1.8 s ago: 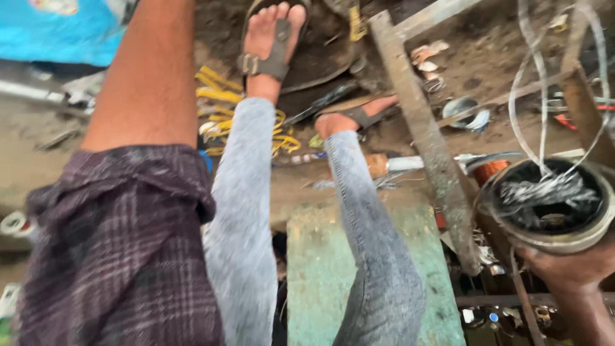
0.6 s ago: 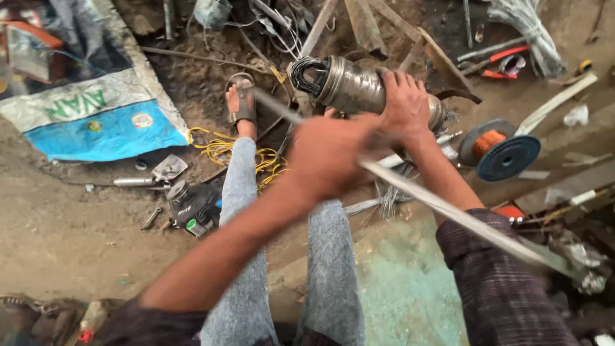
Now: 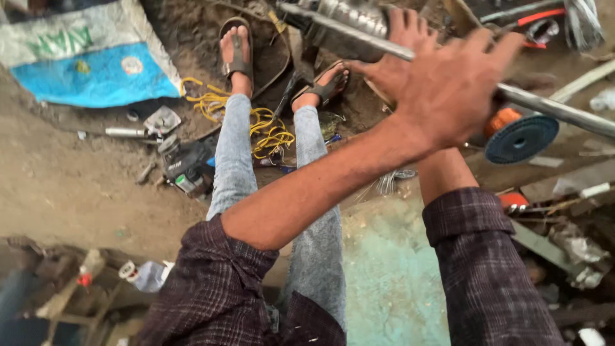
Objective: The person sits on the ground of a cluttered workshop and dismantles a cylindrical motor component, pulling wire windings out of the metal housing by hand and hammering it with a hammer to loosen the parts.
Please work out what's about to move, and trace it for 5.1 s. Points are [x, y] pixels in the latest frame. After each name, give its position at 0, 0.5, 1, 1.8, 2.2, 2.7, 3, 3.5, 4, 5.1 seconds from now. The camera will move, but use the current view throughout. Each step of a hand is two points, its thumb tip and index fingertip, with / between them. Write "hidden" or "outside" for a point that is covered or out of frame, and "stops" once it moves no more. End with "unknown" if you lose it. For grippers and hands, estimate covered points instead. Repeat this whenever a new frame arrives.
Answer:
cylindrical metal motor housing with windings: [363, 31] [360, 34] [358, 37] [365, 39] [369, 42] [369, 39] [371, 44] [373, 45] [371, 43] [367, 30]
long steel rod: [466, 77] [465, 22] [470, 53] [470, 18] [480, 35] [471, 81] [482, 45] [484, 67] [468, 87] [465, 57]
left hand: [526, 82]/[517, 41] [541, 23]/outside [492, 61]/[497, 55] [542, 62]/[529, 32] [561, 59]/[545, 43] [549, 111]/[552, 89] [561, 90]/[544, 79] [554, 111]/[529, 108] [534, 118]/[563, 97] [276, 11]/outside
right hand: [343, 66]/[391, 9] [352, 64]/[394, 9] [348, 68]/[394, 11] [357, 69]/[402, 15] [362, 71]/[399, 19] [362, 71]/[395, 17] [359, 69]/[396, 24] [362, 70]/[398, 17] [362, 70]/[397, 15] [416, 21]/[423, 19]

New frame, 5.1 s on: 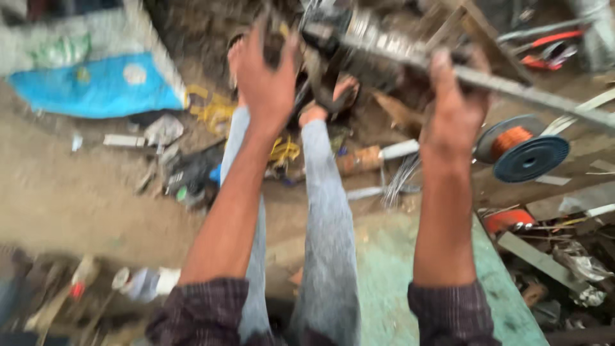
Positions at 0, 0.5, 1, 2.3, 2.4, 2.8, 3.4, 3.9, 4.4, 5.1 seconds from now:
long steel rod: [485, 82] [496, 91] [504, 101] [446, 110] [435, 117] [430, 85] [459, 123] stops
hammer with dark metal handle: [302, 94] [302, 94] [302, 94] [302, 94] [302, 94] [302, 94] [302, 94] [302, 94] [303, 116] [334, 208]
left hand: [295, 34]/[267, 11] [309, 28]/[300, 34] [309, 30]/[308, 28] [304, 31]/[309, 27] [303, 31]/[307, 27] [315, 19]/[311, 12] [286, 42]/[275, 36] [199, 67]/[196, 58] [171, 101]/[172, 98] [451, 197]/[496, 159]
right hand: [446, 53]/[453, 50] [440, 67]/[440, 69] [444, 78]/[447, 78] [430, 91]/[419, 85] [426, 102]/[418, 94] [445, 99]/[432, 85] [369, 135]/[366, 133] [306, 102]/[309, 107] [315, 90]/[324, 101] [331, 170]/[330, 163]

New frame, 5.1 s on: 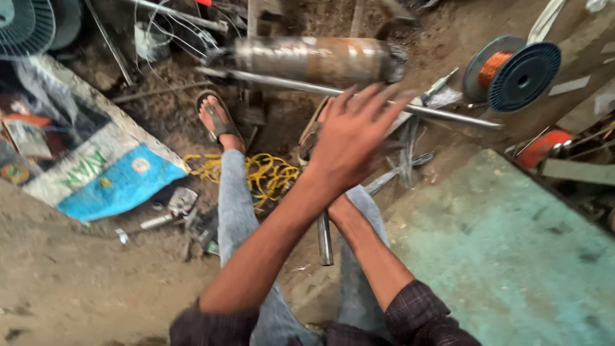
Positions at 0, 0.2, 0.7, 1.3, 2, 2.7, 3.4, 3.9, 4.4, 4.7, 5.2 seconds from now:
long steel rod: [351, 96] [338, 93] [332, 32] [354, 58] [350, 83] [344, 88] [359, 86] [364, 30] [352, 27] [303, 13] [354, 64]
hammer with dark metal handle: [322, 207] [369, 186] [421, 136] [395, 97] [399, 67] [399, 64] [412, 58] [456, 123] [532, 168] outside outside
left hand: [389, 150]/[398, 98] [424, 123]/[435, 94] [394, 26]/[381, 21] [429, 59]/[421, 47] [445, 95]/[425, 94] [423, 102]/[419, 100] [444, 95]/[439, 93] [433, 18]/[430, 10] outside/[412, 2] outside [425, 61]/[419, 61]
right hand: [314, 173]/[313, 168] [359, 175]/[358, 177] [403, 118]/[393, 116] [387, 62]/[375, 57] [415, 71]/[401, 62] [397, 73]/[385, 69] [404, 70]/[397, 68] [444, 105]/[439, 106] [502, 138]/[496, 155] outside/[611, 120] outside

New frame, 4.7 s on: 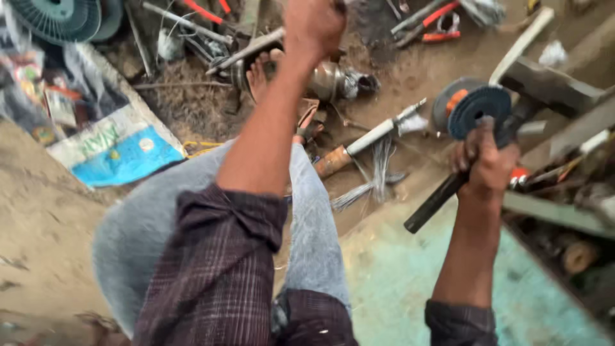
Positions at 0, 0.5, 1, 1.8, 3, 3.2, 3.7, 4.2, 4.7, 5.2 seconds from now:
long steel rod: [274, 38] [302, 78] [292, 81] [289, 82] [276, 80] [274, 80] [279, 80] [285, 82] [283, 83] [293, 86]
hammer with dark metal handle: [490, 149] [528, 161] [538, 217] [557, 185] [557, 255] [585, 195] [514, 234] [419, 178] [518, 180] [492, 222]
left hand: [343, 6]/[338, 8] [351, 82]/[347, 82] [344, 90]/[346, 88] [339, 90]/[338, 88] [324, 90]/[325, 87] [324, 91]/[324, 87] [328, 89]/[328, 86] [326, 91]/[325, 88] stops
right hand: [487, 114]/[479, 140] [575, 126]/[545, 155] [588, 189]/[579, 194] [591, 188]/[580, 196] [562, 217]/[562, 229] [600, 207]/[593, 220] [525, 207]/[530, 214] [396, 161]/[405, 164] [538, 172]/[536, 182] [482, 201]/[487, 210]

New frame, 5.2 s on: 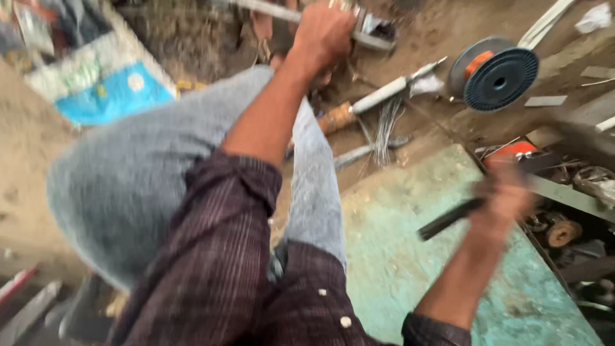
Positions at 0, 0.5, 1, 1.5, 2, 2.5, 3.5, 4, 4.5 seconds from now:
long steel rod: [307, 21] [282, 16] [288, 12] [292, 1] outside [283, 6] [279, 10] outside outside
hammer with dark metal handle: [500, 192] [391, 134] [437, 156] [483, 177] [392, 105] [570, 219] [506, 145] [528, 199] [396, 127]
left hand: [342, 36]/[341, 31] [337, 34]/[336, 26] [340, 31]/[339, 25] [343, 15]/[340, 9] [336, 14]/[334, 6] [336, 19]/[343, 15] [330, 21]/[330, 16] [321, 3]/outside [323, 8]/outside
right hand: [495, 170]/[497, 179] [382, 127]/[389, 136] unknown

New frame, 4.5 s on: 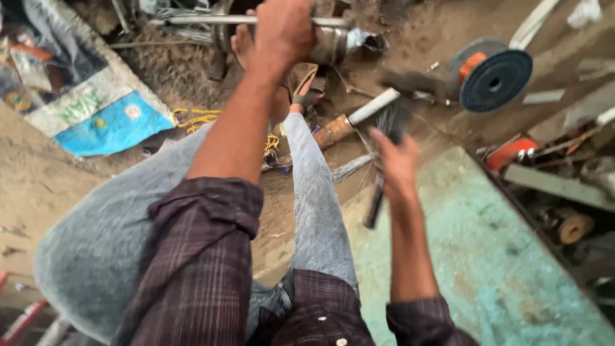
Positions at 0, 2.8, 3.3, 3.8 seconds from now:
hammer with dark metal handle: [394, 139] [564, 123] [486, 138] [358, 113]
right hand: [376, 134]/[381, 138] [535, 126]/[538, 132] [468, 122]/[475, 126] [344, 117]/[353, 124]

